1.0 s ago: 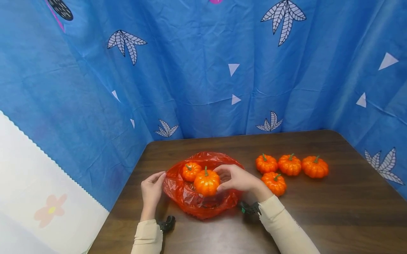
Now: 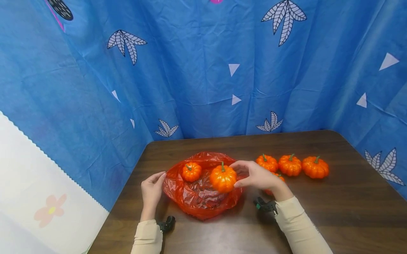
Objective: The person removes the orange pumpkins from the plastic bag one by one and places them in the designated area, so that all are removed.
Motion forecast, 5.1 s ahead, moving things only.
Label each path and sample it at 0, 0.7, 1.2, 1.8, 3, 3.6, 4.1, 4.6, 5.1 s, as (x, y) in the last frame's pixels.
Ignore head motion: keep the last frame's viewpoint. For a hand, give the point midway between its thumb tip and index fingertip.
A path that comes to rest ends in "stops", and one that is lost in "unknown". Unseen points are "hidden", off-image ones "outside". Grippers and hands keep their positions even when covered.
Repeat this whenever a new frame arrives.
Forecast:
small orange pumpkin: (223, 179) (247, 168) (261, 166) (277, 164) (299, 177) (300, 182) (299, 185) stops
right hand: (230, 178) (255, 169) (270, 167) (287, 167) (310, 179) (311, 184) (309, 186) (309, 187) (314, 184)

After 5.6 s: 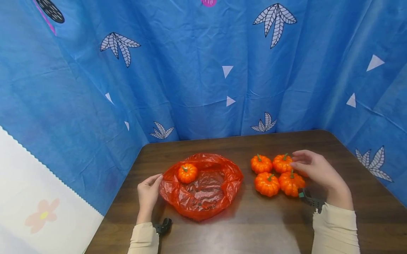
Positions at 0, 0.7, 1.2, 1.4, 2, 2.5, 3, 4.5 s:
right hand: (292, 161) (220, 167) (197, 168) (194, 169) (191, 168) (189, 172) (188, 173) (193, 178)

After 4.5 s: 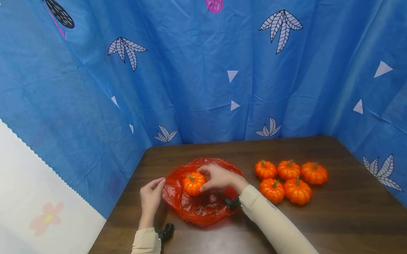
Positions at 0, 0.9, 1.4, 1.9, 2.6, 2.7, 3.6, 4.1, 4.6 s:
small orange pumpkin: (194, 183) (208, 179) (220, 179) (231, 179) (253, 174) (257, 173) (288, 167) (305, 172) (318, 177)
right hand: (197, 182) (212, 177) (225, 177) (236, 178) (260, 173) (263, 173) (296, 167) (314, 171) (328, 176)

